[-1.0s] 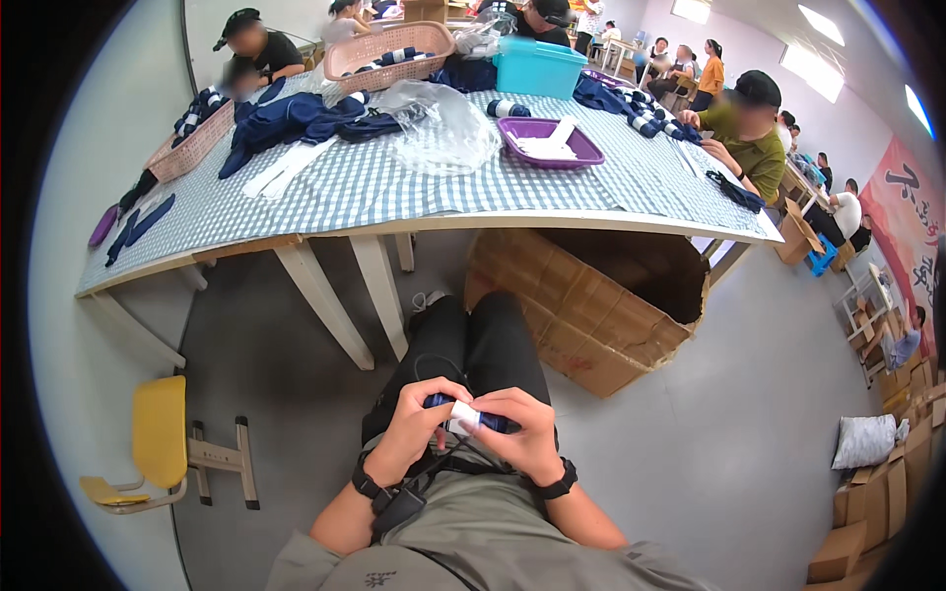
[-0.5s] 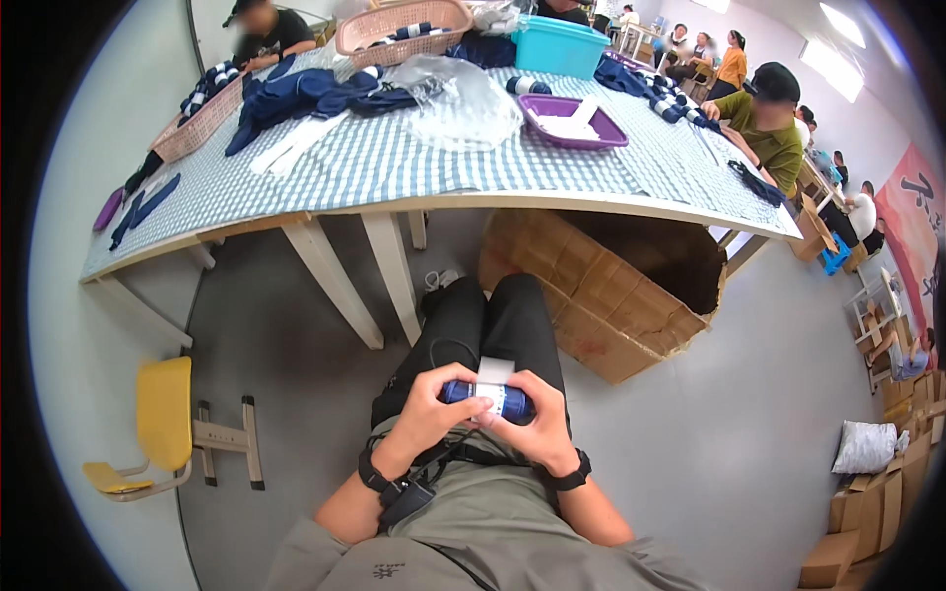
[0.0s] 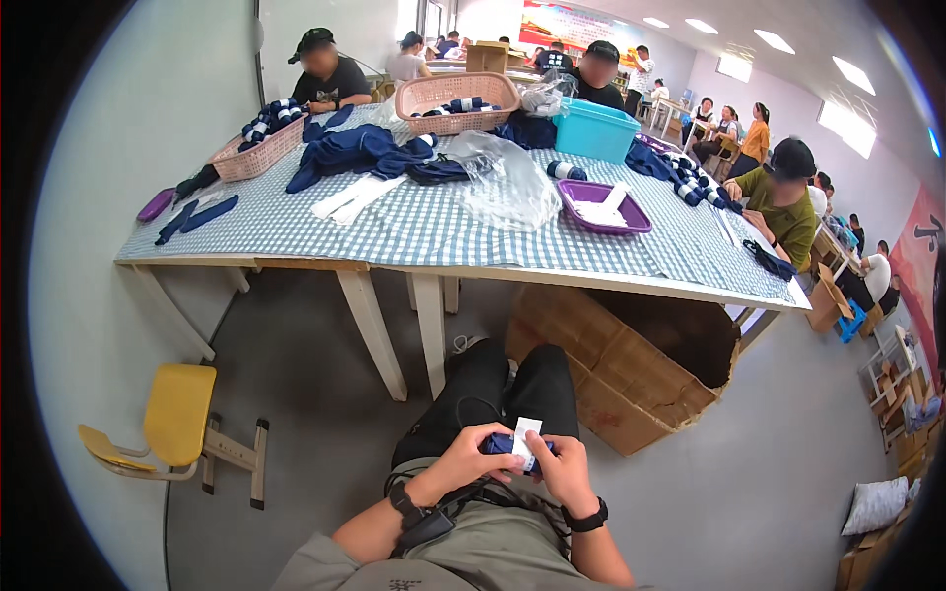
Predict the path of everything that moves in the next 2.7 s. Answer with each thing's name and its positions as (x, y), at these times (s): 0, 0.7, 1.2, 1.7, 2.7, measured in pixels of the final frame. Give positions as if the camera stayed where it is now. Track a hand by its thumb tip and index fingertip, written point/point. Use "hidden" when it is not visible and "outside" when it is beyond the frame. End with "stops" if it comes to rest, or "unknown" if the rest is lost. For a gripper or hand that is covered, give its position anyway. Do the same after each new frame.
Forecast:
left hand: (520, 458)/(521, 444) (521, 450)/(525, 439) (522, 456)/(523, 440) (518, 469)/(522, 446) (521, 483)/(528, 435)
right hand: (528, 437)/(529, 456) (528, 442)/(529, 436) (529, 448)/(528, 440) (534, 447)/(533, 438) (531, 453)/(535, 445)

